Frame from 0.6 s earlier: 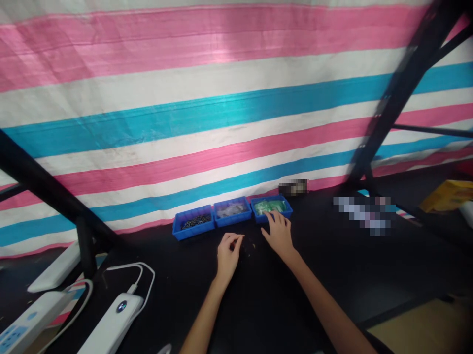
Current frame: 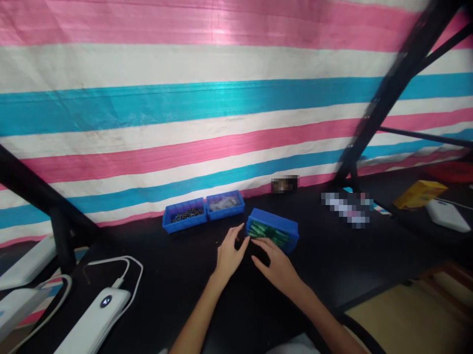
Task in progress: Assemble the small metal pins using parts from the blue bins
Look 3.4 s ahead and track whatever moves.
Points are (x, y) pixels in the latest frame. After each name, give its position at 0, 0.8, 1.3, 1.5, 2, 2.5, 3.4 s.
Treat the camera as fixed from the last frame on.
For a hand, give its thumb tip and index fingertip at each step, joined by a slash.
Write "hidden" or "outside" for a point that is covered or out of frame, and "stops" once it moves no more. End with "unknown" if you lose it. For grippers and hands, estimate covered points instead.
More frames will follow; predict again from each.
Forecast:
blue plastic bin: (273, 230) (272, 233) (269, 239) (271, 236) (282, 214) (268, 206) (262, 200)
bunch of small green plastic bags: (269, 234) (265, 256) (264, 262) (264, 262) (283, 254) stops
left hand: (247, 238)/(246, 224) (257, 249)/(260, 241) (248, 244)/(250, 238) (242, 240)/(245, 235) (239, 241)/(242, 230) (263, 260)/(257, 238) (272, 283)/(270, 257)
right hand: (257, 259)/(251, 244) (285, 253)/(287, 228) (287, 261)/(284, 232) (289, 261)/(287, 229) (299, 228)/(298, 204) (281, 193)/(278, 192) (274, 193)/(272, 189)

